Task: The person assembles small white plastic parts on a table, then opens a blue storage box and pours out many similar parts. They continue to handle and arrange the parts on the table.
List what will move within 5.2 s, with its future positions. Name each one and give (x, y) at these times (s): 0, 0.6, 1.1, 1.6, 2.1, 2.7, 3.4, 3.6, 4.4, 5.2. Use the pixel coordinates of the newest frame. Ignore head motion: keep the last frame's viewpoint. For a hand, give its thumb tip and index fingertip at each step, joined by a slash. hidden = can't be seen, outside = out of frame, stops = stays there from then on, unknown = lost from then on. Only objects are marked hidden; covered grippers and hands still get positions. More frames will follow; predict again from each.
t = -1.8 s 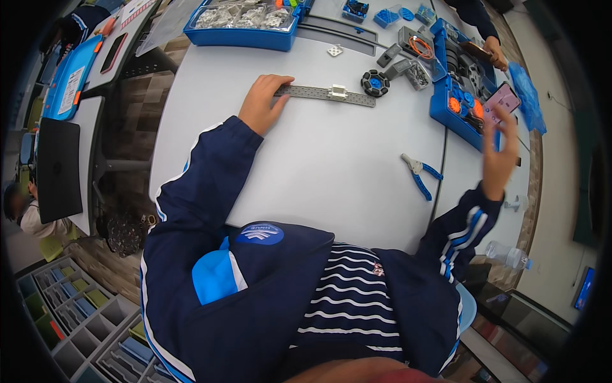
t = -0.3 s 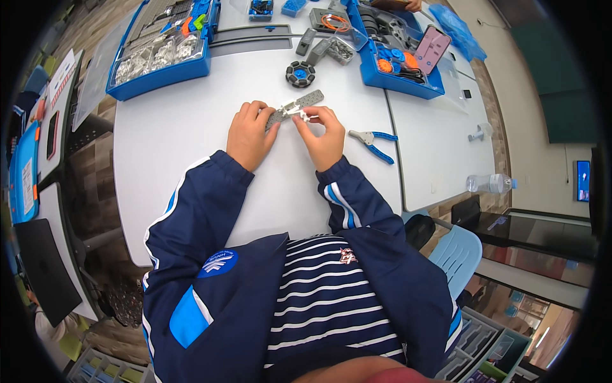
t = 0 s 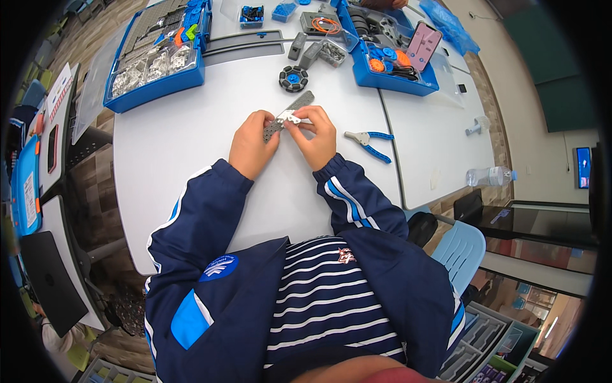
long grey perforated beam: (279, 121) (281, 135) (285, 136) (284, 130) (287, 133) (283, 126) (288, 140) (287, 137) (290, 135) (282, 138)
white plastic corner connector: (295, 120) (298, 121) (292, 130) (300, 120) (297, 121) (303, 135) (302, 123) (298, 124) (294, 123) (288, 124)
left hand: (277, 134)/(271, 119) (279, 125)/(282, 125) (280, 124)/(284, 125) (279, 115)/(290, 110) (280, 116)/(294, 117) (273, 110)/(287, 107) (280, 122)/(295, 118) (278, 119)/(293, 115) (281, 119)/(295, 114) (278, 122)/(289, 122)
right hand: (287, 124)/(293, 116) (288, 129)/(294, 122) (290, 133)/(294, 123) (296, 125)/(294, 113) (295, 125)/(298, 112) (293, 135)/(289, 130) (290, 130)/(299, 115) (293, 132)/(296, 110) (298, 125)/(298, 114) (355, 93)/(367, 81)

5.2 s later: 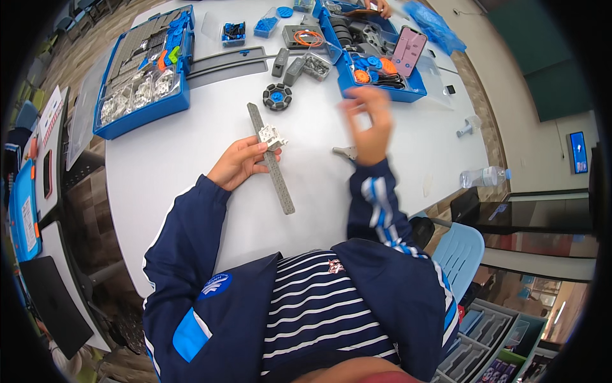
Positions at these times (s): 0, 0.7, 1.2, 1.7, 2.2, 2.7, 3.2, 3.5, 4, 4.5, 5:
right hand: (341, 107)/(352, 94) (404, 69)/(415, 64) (404, 69)/(416, 64) (404, 68)/(416, 64) (405, 67)/(416, 64) (405, 67)/(416, 64) (374, 97)/(376, 83) (283, 149)/(282, 133) (284, 151)/(288, 131) (284, 148)/(286, 135) (279, 150)/(286, 134)

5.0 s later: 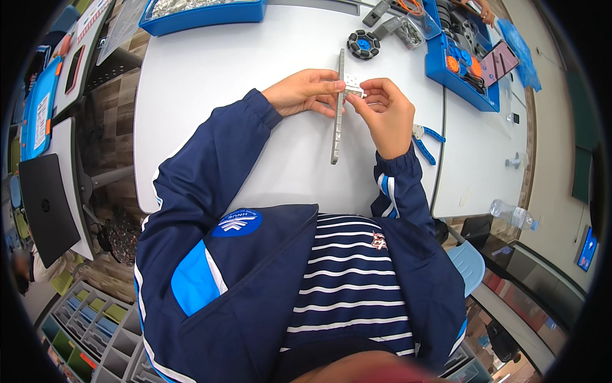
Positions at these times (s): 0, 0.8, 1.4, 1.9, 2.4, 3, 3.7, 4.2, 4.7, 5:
long grey perforated beam: (339, 107) (336, 109) (335, 100) (343, 93) (340, 99) (319, 98) (299, 98) stops
white plastic corner connector: (354, 90) (354, 95) (352, 100) (356, 103) (354, 96) (330, 107) hidden hidden hidden hidden
left hand: (345, 82)/(347, 88) (342, 89)/(348, 86) (336, 100)/(363, 62) (338, 101)/(366, 71) (352, 106)/(365, 60) (326, 102)/(333, 90) (183, 3)/(179, 4) (167, 1)/(173, 1) (172, 3)/outside (174, 5)/outside
right hand: (350, 98)/(362, 85) (346, 100)/(350, 75) (349, 103)/(354, 74) (354, 105)/(365, 77) (351, 100)/(368, 66) (331, 114)/(335, 95) (312, 51)/(309, 35) outside outside outside

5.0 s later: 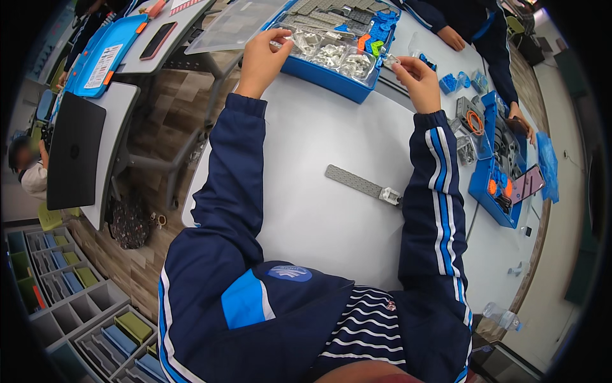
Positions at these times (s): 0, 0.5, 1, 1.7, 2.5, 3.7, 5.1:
left hand: (292, 44)/(291, 33) (285, 38)/(281, 36) (288, 40)/(284, 38) (289, 41)/(286, 38) (268, 28)/(264, 28) (236, 42)/(238, 42) (238, 42)/(241, 41)
right hand: (392, 65)/(392, 62) (361, 63)/(361, 54) (357, 60)/(362, 57) (371, 45)/(369, 46) (317, 32)/(314, 29) (278, 36)/(289, 31) (278, 36)/(285, 31)

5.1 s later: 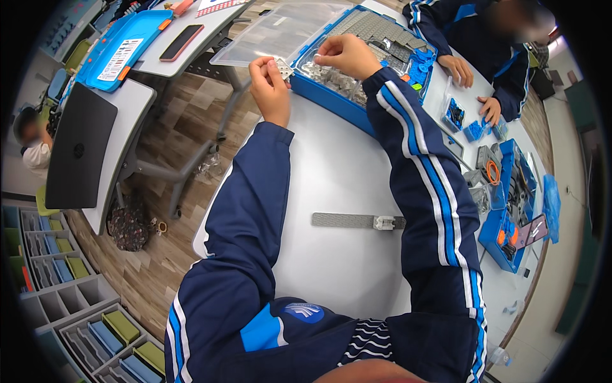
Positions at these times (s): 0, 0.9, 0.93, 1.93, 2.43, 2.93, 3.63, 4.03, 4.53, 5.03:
white perforated connector plate: (283, 69) (284, 73) (284, 74) (286, 110) (295, 118) (295, 118) (303, 118) (303, 114) (276, 106) (308, 117)
small white plastic connector: hidden (324, 64) (327, 62) (290, 94) (307, 114) (308, 115) hidden hidden hidden hidden
bunch of white plastic connectors: hidden hidden hidden hidden hidden hidden hidden hidden (346, 67) (366, 144)
left hand: (272, 62)/(275, 62) (271, 67)/(275, 66) (270, 68)/(274, 66) (285, 66)/(321, 99) (322, 101)/(313, 120) (323, 105)/(313, 119) (325, 107)/(317, 118) (324, 104)/(321, 116) (299, 86)/(305, 99) (325, 114)/(331, 120)
right hand: (315, 61)/(322, 57) (313, 71)/(317, 62) (315, 69)/(318, 61) (303, 92)/(300, 79) (346, 81)/(348, 71) (304, 82)/(343, 83) (318, 102)/(349, 86) (323, 93)/(350, 79) (336, 86)/(342, 56) (354, 160)/(353, 151)

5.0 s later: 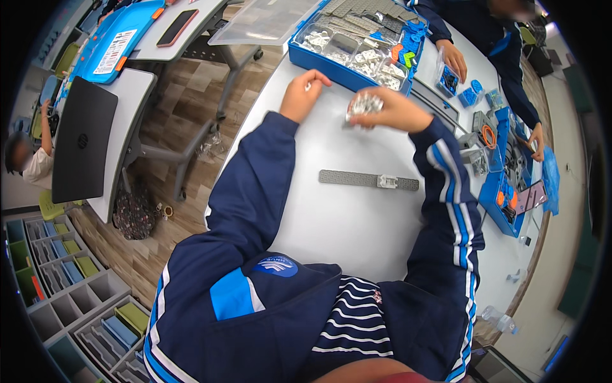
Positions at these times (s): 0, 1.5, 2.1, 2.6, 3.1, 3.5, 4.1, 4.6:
bunch of white plastic connectors: (364, 105) (340, 151) stops
bunch of white plastic connectors: hidden hidden hidden hidden (353, 42) (363, 140) (367, 152) (367, 152)
small white plastic connector: hidden hidden (308, 35) (318, 113) (303, 94) hidden hidden hidden
left hand: (324, 82)/(330, 88) (309, 40)/(313, 34) (310, 31)/(310, 27) (315, 107)/(315, 103) (330, 128)/(330, 126) (315, 95)/(306, 73) (355, 56)/(347, 53) (348, 50)/(348, 49)
right hand: (354, 121)/(352, 113) (365, 105)/(366, 101) (305, 48)/(334, 58) (310, 47)/(336, 57) (332, 43)/(345, 57) (350, 144)/(362, 137) (415, 127)/(416, 118) (396, 154)/(396, 137)

